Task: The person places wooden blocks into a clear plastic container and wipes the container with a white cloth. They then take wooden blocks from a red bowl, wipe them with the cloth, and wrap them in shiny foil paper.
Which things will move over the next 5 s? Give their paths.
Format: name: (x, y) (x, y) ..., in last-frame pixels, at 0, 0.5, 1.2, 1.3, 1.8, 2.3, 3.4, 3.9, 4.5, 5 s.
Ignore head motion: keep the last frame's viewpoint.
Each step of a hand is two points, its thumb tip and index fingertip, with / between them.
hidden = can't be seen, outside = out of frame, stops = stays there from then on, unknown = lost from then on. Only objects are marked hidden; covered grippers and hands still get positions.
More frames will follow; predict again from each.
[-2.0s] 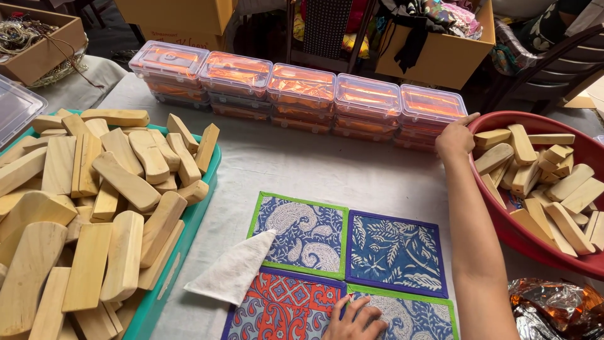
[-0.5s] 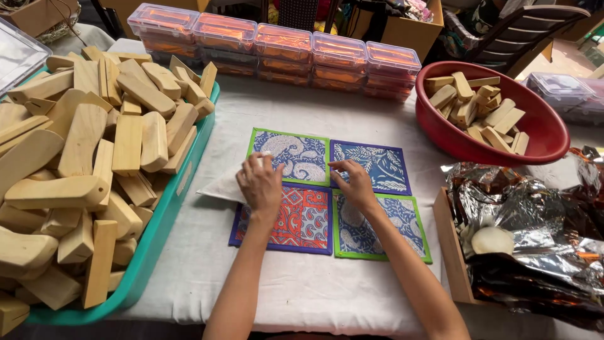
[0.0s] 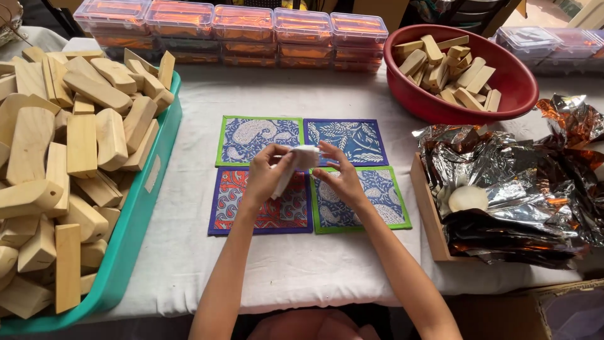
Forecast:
white cloth: (296, 165) (328, 168) (324, 164) (326, 171) (319, 166) (322, 181) (324, 216) (324, 220) (328, 226) (325, 207)
left hand: (292, 154)/(291, 155) (311, 164)/(311, 159) (317, 178)/(297, 135) (323, 186)/(314, 145) (320, 172)/(310, 163) (318, 168)/(313, 169) (316, 196)/(312, 194) (317, 202)/(313, 200) (320, 209)/(315, 205) (321, 181)/(315, 180)
right hand: (312, 167)/(316, 146) (341, 156)/(342, 147) (334, 163)/(340, 136) (333, 167)/(335, 140) (469, 72)/(482, 58) (439, 68)/(464, 40) (419, 91)/(431, 80) (452, 42)/(456, 38) (420, 95)/(451, 71) (405, 55)/(413, 16)

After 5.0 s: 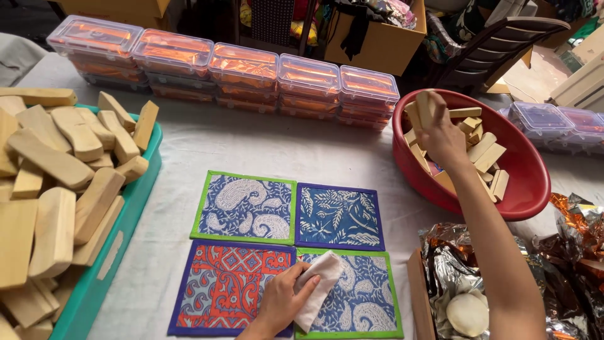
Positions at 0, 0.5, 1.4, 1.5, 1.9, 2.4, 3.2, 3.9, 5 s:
white cloth: (319, 286) (288, 248) (297, 259) (293, 258) (301, 250) (304, 253) (293, 242) (298, 257) (315, 239)
pale curved wooden block: (427, 109) outside outside outside outside outside outside outside outside
pale curved wooden block: (414, 115) outside outside stops
left hand: (317, 278)/(310, 271) (279, 242)/(279, 240) (288, 255)/(282, 228) (285, 251)/(277, 225) (314, 283)/(292, 255) (286, 256)/(288, 231) (267, 257)/(269, 247) (305, 284)/(261, 234) (317, 310)/(296, 247)
right hand: (419, 130)/(432, 94) (320, 266)/(297, 232) (334, 248)/(313, 224) (315, 257)/(313, 224) (313, 248)/(314, 231) (297, 270)/(320, 215) (287, 266)/(299, 239) (304, 245)/(295, 231) (349, 232)/(324, 221)

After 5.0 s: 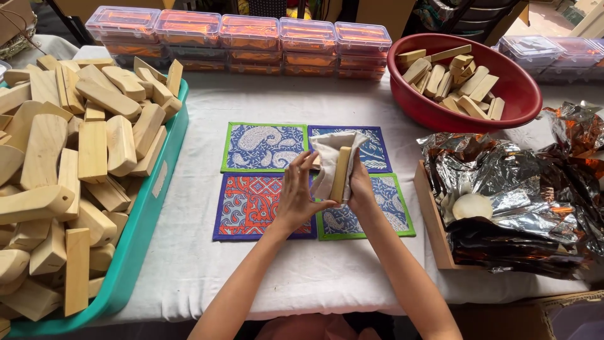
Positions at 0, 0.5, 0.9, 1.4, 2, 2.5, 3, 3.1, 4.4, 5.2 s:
white cloth: (334, 162) (336, 162) (347, 156) (327, 159) (333, 161) (346, 156) (338, 157) (342, 154) (351, 155) (324, 173)
pale curved wooden block: (341, 174) (324, 171) (349, 180) (333, 174) (321, 165) (342, 179) (346, 180) (347, 178) (339, 172) (305, 161)
left hand: (341, 212)/(320, 155) (323, 183)/(316, 162) (337, 197)/(340, 185) (339, 197)/(323, 153) (311, 175)/(306, 158) (329, 187)/(330, 175) (344, 207)/(347, 183) (344, 205)/(348, 183) (323, 181)/(327, 170) (320, 182)/(284, 139)
right hand: (363, 150)/(341, 148) (344, 151)/(334, 152) (370, 145)/(356, 144) (348, 153)/(336, 149) (340, 154)/(333, 154) (353, 150)/(350, 141) (356, 153)/(342, 147) (359, 153)/(342, 149) (364, 144)/(358, 147) (328, 162)/(319, 168)

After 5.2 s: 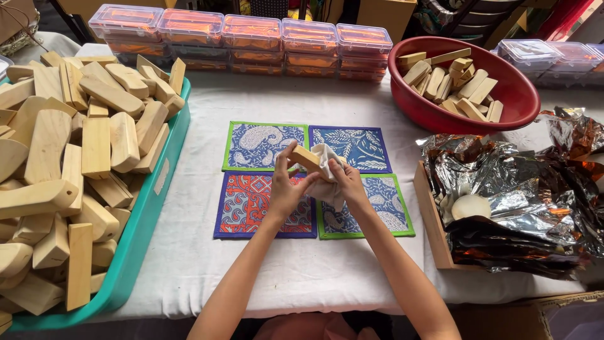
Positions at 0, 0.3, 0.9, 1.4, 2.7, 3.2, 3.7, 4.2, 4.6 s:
white cloth: (327, 173) (333, 165) (329, 167) (328, 170) (359, 149) (336, 158) (351, 151) (328, 169) (342, 155)
pale curved wooden block: (309, 161) (313, 164) (334, 166) (306, 160) (324, 184) stops
pale curved wooden block: (317, 161) (317, 161) (317, 161) hidden (348, 134) (327, 171) (348, 182) (308, 161) (319, 170)
left hand: (323, 182)/(288, 139) (303, 161)/(293, 157) (341, 192)/(317, 151) (320, 181)/(294, 139) (318, 188)/(306, 172) (319, 175)/(313, 168) (343, 206)/(345, 183) (326, 183)/(293, 137) (321, 176)/(312, 163)
right hand: (331, 163)/(321, 168) (345, 156)/(334, 149) (345, 155)/(331, 154) (328, 164)/(322, 162) (361, 150)/(356, 145) (349, 154)/(337, 161) (362, 149)/(353, 147) (332, 161)/(321, 159) (348, 154)/(339, 151)

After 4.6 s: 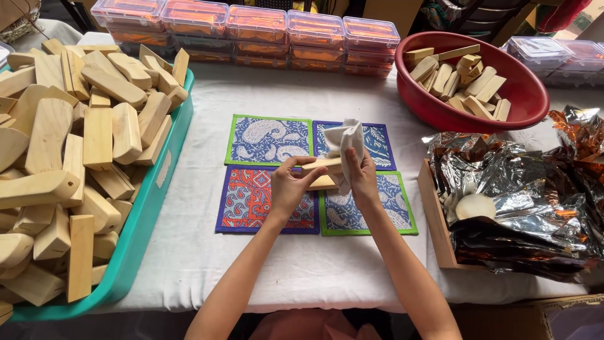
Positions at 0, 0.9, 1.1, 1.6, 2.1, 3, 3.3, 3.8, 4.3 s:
white cloth: (345, 151) (316, 167) (347, 154) (343, 149) (329, 163) (318, 159) (347, 147) stops
pale curved wooden block: (324, 182) (324, 182) (324, 182) (324, 182) (324, 182) (325, 175) (326, 174) (323, 164) (344, 179)
pale curved wooden block: (323, 165) (300, 152) (327, 153) (342, 160) (309, 158) (304, 141) (331, 132) (323, 157) (323, 157)
left hand: (324, 171)/(315, 158) (325, 175)/(284, 132) (320, 168)/(306, 138) (340, 189)/(329, 152) (324, 176)/(298, 136) (324, 180)/(288, 141) (325, 186)/(321, 167) (325, 168)/(315, 157) (345, 203)/(326, 149)
right hand: (352, 149)/(342, 146) (319, 167)/(311, 156) (351, 150)/(343, 145) (358, 147)/(342, 142) (329, 160)/(321, 156) (324, 162)/(316, 155) (351, 149)/(348, 139) (350, 149)/(344, 134) (353, 148)/(348, 141)

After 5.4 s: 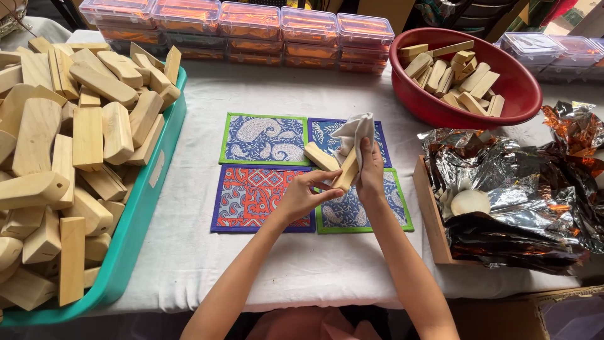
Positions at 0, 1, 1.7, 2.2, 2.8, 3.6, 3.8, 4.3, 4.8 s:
white cloth: (358, 140) (336, 153) (409, 137) stops
pale curved wooden block: (346, 171) (325, 168) (297, 147) (294, 147) (291, 147) (303, 150) (301, 150) (326, 166) (331, 164)
pale curved wooden block: (321, 157) (321, 157) (321, 157) (327, 160) (327, 150) (343, 155) (351, 156) (339, 170) (346, 166)
left hand: (341, 192)/(338, 174) (322, 174)/(310, 150) (274, 148)/(280, 152) (288, 154)/(286, 148) (288, 153)/(281, 148) (305, 158)/(300, 146) (302, 156)/(297, 147) (331, 178)/(323, 157) (337, 188)/(314, 157)
right hand: (366, 139)/(355, 138) (340, 151)/(332, 150) (369, 156)/(400, 138) (327, 162)/(339, 141) (327, 162)/(335, 143) (345, 150)/(333, 143) (352, 148)/(344, 140) (327, 160)/(318, 152) (341, 154)/(327, 145)

